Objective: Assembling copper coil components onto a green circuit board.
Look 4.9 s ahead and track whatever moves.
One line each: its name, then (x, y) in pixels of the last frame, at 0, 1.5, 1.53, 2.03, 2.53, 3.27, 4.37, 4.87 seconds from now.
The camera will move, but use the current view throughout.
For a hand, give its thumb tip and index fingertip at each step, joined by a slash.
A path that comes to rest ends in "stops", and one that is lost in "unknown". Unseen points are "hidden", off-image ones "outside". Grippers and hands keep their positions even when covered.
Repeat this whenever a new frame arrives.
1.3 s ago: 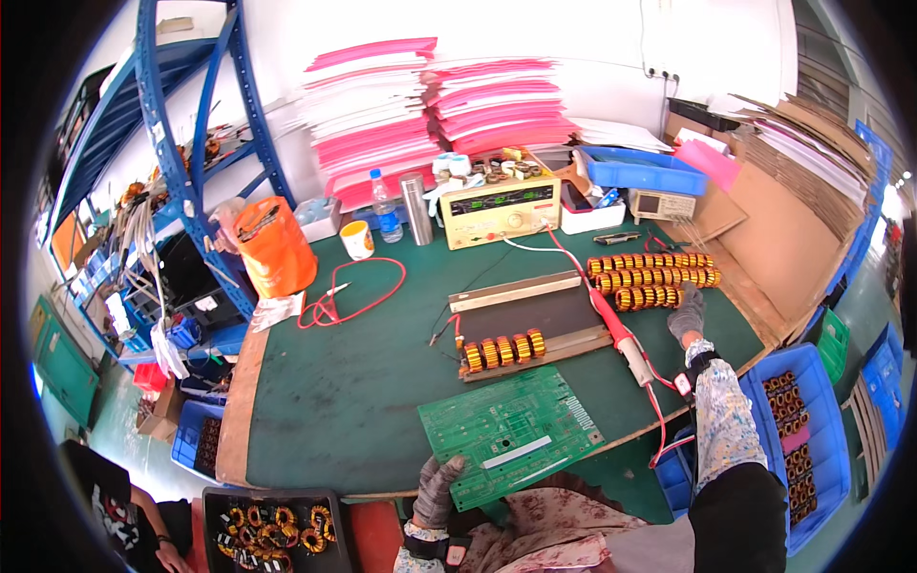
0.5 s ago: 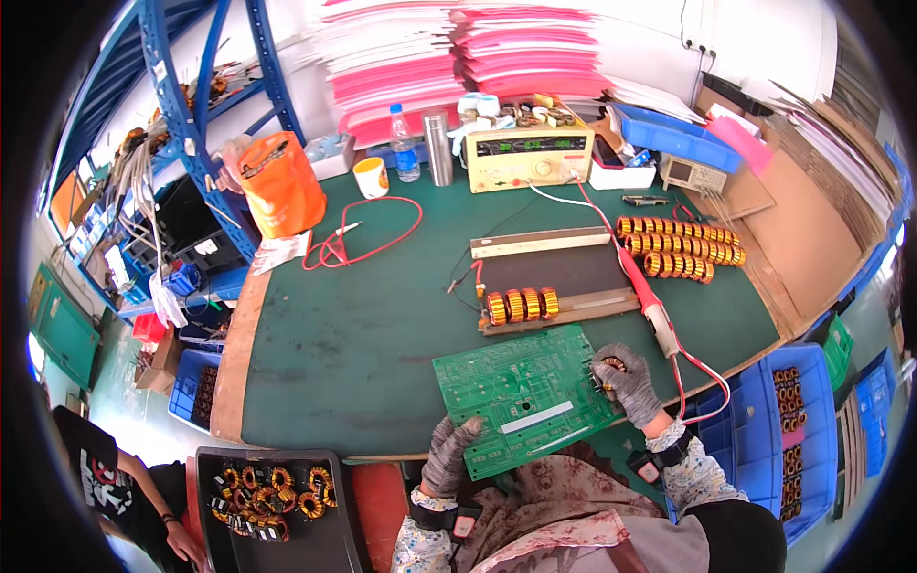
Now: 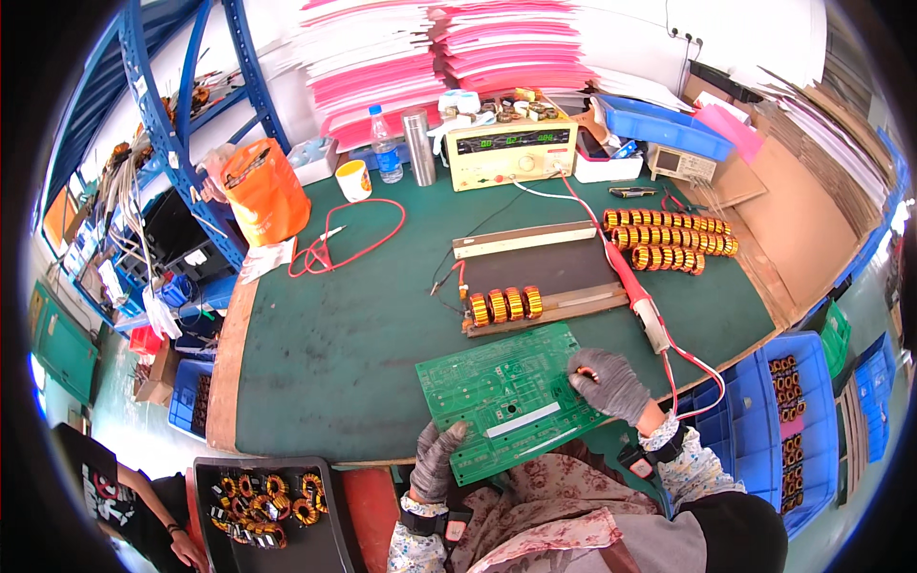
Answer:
copper coil with yellow core: (585, 375) (655, 291) (689, 284) (697, 264) (709, 261) stops
copper coil with yellow core: (533, 301) (533, 301) (533, 301) (533, 301) (533, 301) (598, 365) (722, 275) (711, 262)
left hand: (464, 428)/(470, 407) (440, 431)/(447, 417) (442, 430)/(449, 415) (444, 429)/(436, 416) (456, 426)/(462, 410) (462, 424)/(470, 405) (442, 430)/(435, 414) (446, 429)/(439, 415)
right hand: (576, 375)/(578, 367) (633, 305)/(640, 292) (654, 292)/(663, 279) (702, 278)/(703, 250) (569, 310)/(564, 274) (586, 363)/(586, 354) (711, 280)/(723, 259) (705, 273)/(713, 244)

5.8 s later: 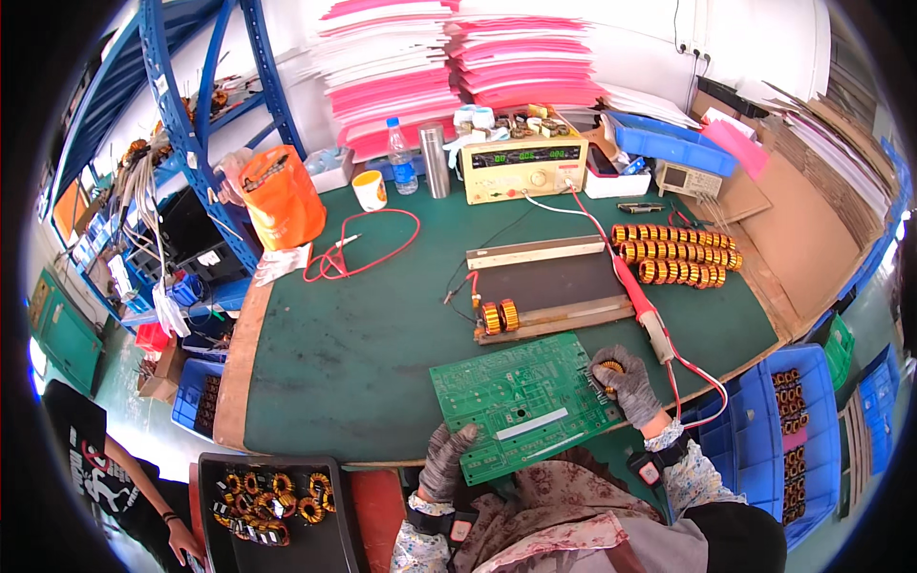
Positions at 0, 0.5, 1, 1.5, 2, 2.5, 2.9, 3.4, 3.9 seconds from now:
copper coil with yellow core: (609, 374) (585, 390) (713, 299) (727, 281) stops
copper coil with yellow core: (509, 315) (509, 315) (509, 315) (509, 315) (509, 315) (560, 335) (608, 375) (585, 390) (697, 310)
left hand: (473, 430)/(479, 412) (473, 432)/(478, 413) (455, 434)/(449, 421) (450, 437)/(438, 427) (465, 431)/(472, 417) (476, 431)/(484, 413) (475, 430)/(481, 412) (452, 438)/(452, 417) (434, 430)/(430, 419)
right hand: (596, 370)/(595, 365) (574, 398)/(579, 378) (688, 312)/(703, 287) (720, 295)/(724, 269) (621, 306)/(619, 274) (551, 349)/(549, 328) (594, 376)/(598, 369) (569, 399)/(572, 375) (666, 322)/(677, 306)

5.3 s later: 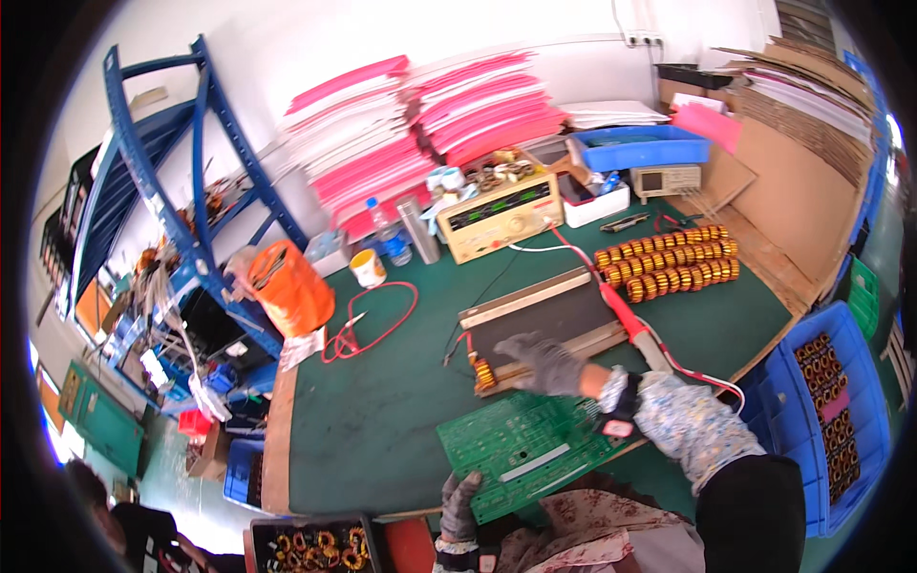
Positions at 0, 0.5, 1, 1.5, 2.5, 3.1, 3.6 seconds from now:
copper coil with yellow core: (484, 374) (584, 396) (601, 406) (584, 412) (587, 421) (727, 282) (731, 272)
left hand: (472, 475)/(478, 461) (479, 473)/(486, 457) (481, 474)/(487, 456) (480, 474)/(488, 460) (481, 473)/(486, 456) (462, 478)/(455, 465) (427, 486)/(409, 467)
right hand: (521, 375)/(507, 345) (579, 383)/(577, 381) (591, 406)/(594, 398) (581, 411)/(583, 405) (582, 429)/(580, 410) (711, 289)/(722, 270) (734, 282)/(732, 262)

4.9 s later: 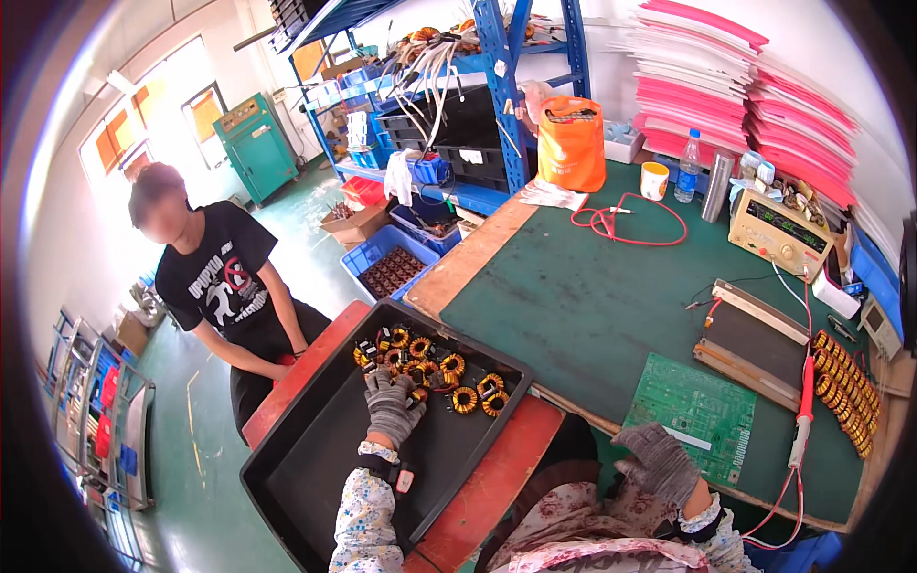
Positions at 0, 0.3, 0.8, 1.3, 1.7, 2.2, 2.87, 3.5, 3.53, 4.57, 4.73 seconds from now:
copper coil with yellow core: (417, 397) (429, 400) (642, 399) (711, 352) (706, 348) (719, 343) stops
copper coil with yellow core: hidden hidden (422, 423) (426, 427) (438, 404) (665, 402) (723, 352) stops
copper coil with yellow core: hidden hidden hidden hidden hidden hidden hidden (428, 404) (426, 405) (669, 416) (734, 374)
left hand: (425, 402)/(409, 383) (438, 413)/(427, 394) (453, 436)/(447, 402) (433, 445)/(429, 410) (435, 421)/(437, 393) (491, 417)/(488, 375) (432, 398)/(424, 374) (437, 428)/(425, 394) (436, 430)/(422, 394) (477, 411)/(471, 376) (449, 405)/(451, 378)
right hand: (621, 467)/(620, 441) (591, 466)/(586, 438) (637, 415)/(632, 392) (710, 359)/(720, 329) (698, 362)/(711, 326) (649, 415)/(651, 386) (711, 369)/(734, 329) (676, 418)/(690, 383) (670, 421)/(681, 386) (650, 438)/(656, 400) (715, 382)/(736, 351)

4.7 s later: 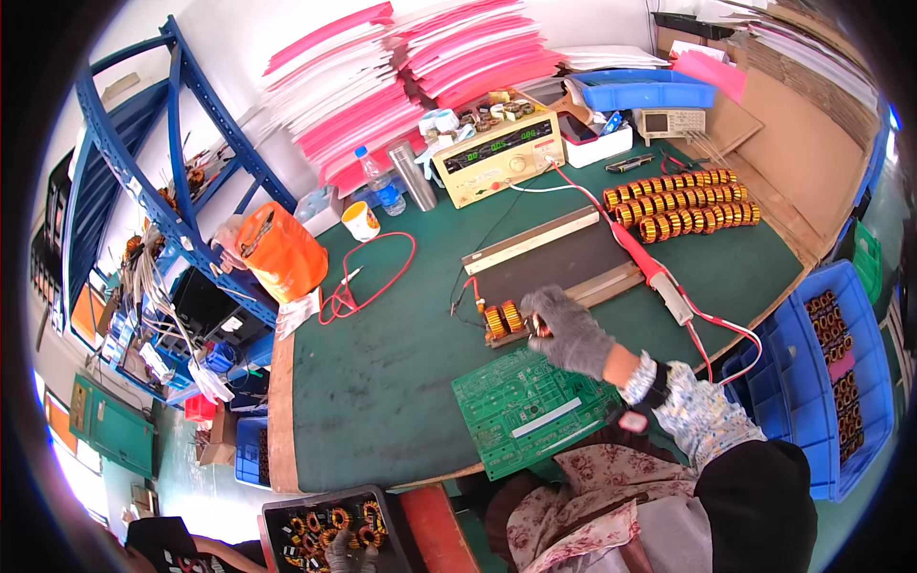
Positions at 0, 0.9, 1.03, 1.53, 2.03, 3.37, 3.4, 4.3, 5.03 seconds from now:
copper coil with yellow core: (539, 327) (528, 302) (526, 302) (526, 332) (517, 334) (555, 399) (553, 399) (552, 430) (543, 420)
left hand: (369, 547)/(348, 530) (390, 541)/(365, 530) (391, 542)/(368, 530) (380, 541)/(358, 531) (367, 525)/(351, 513) (528, 386)/(548, 380) (530, 386)/(550, 380) (543, 419)/(548, 411) (532, 414)/(542, 401)
right hand: (528, 349)/(520, 310) (523, 330)/(516, 287) (524, 334)/(519, 286) (524, 358)/(511, 315) (513, 370)/(506, 316) (640, 209)/(644, 202) (656, 196)/(662, 192) (573, 186)/(562, 177) (615, 261)/(598, 248)

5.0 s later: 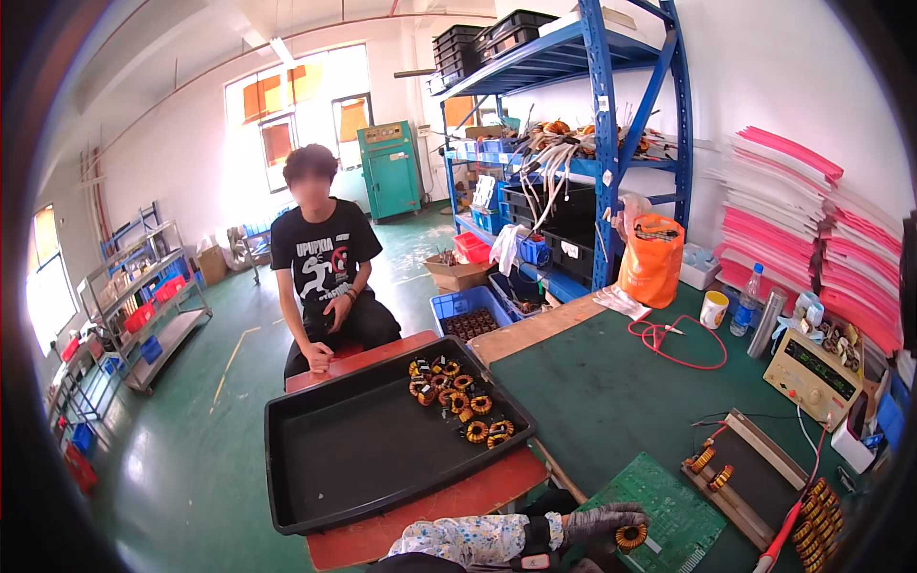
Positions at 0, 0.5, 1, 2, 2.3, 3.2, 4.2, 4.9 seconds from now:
copper coil with yellow core: (630, 533) (545, 504) (536, 492) (514, 493) (514, 496) (512, 489) (590, 488) (719, 472)
blue-handled pliers: hidden hidden hidden (544, 488) (537, 469) (576, 450) (576, 401) (576, 401)
left hand: (637, 521)/(646, 526) (542, 516)/(561, 492) (531, 488)/(557, 479) (515, 495)/(539, 476) (516, 496)/(537, 482) (513, 489)/(535, 480) (519, 506)/(545, 472) (515, 502)/(536, 486)
right hand: (769, 525)/(777, 504) outside/(641, 553) outside/(580, 557) (564, 523)/(572, 485) (568, 506)/(569, 464) (581, 482)/(595, 449) (577, 494)/(580, 474) (700, 490)/(722, 461)

